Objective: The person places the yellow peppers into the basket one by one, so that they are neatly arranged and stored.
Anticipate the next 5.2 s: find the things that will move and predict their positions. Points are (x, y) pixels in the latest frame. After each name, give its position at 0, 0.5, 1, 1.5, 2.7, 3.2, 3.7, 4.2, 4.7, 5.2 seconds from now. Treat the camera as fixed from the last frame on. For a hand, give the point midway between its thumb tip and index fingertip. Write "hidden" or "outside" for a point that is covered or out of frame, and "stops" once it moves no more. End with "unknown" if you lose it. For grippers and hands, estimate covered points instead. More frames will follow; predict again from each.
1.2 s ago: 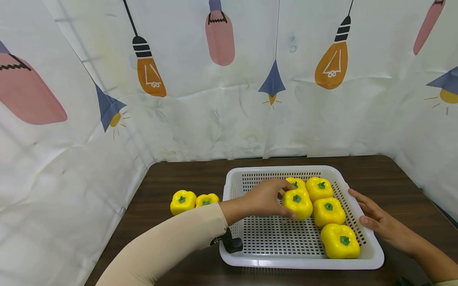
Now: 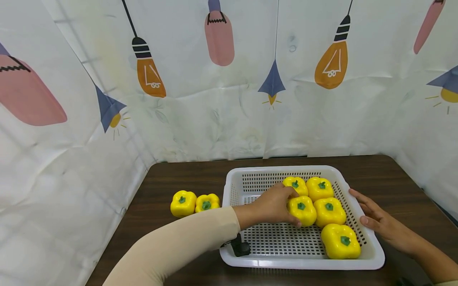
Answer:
yellow bell pepper: (183, 203) (183, 203) (183, 203) (183, 203) (183, 203) (183, 203) (183, 203) (179, 206) (171, 196) (184, 198)
left hand: (295, 214) (293, 215) (289, 212) (272, 196) (202, 190) (177, 196) (171, 203) (168, 204) (158, 196) (172, 196)

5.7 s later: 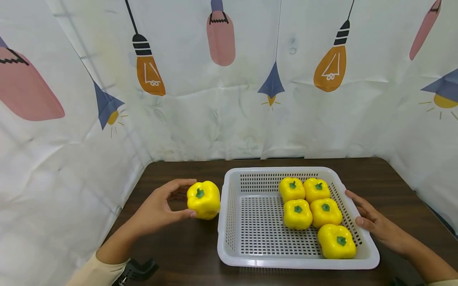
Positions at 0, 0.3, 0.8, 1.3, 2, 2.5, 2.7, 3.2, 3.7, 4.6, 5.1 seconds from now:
yellow bell pepper: (204, 199) (213, 202) (234, 209) (256, 219) (277, 230) (289, 236) (293, 237) (302, 240) (306, 241) stops
left hand: (188, 200) (199, 203) (221, 211) (244, 222) (268, 231) (279, 238) (283, 239) (293, 243) (297, 242) (296, 244) (292, 243)

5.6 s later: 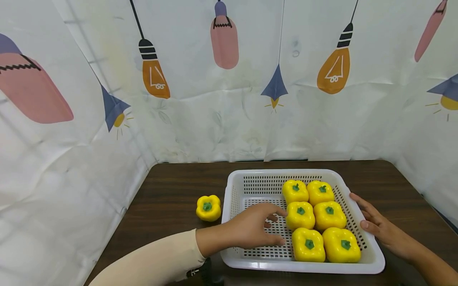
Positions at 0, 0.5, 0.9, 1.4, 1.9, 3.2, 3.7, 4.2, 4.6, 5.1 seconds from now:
small yellow bell pepper: (208, 208) (208, 208) (208, 208) (208, 208) (208, 208) (204, 199) (205, 188) (225, 191) (241, 196) (257, 209)
left hand: (281, 232) (252, 216) (226, 203) (204, 201) (198, 208) (192, 202) (194, 191) (214, 193) (230, 199) (247, 212)

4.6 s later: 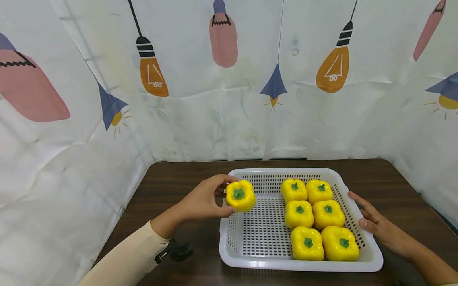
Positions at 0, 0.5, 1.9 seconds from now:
small yellow bell pepper: (240, 195) (257, 208) (273, 229)
left hand: (229, 198) (247, 211) (264, 232)

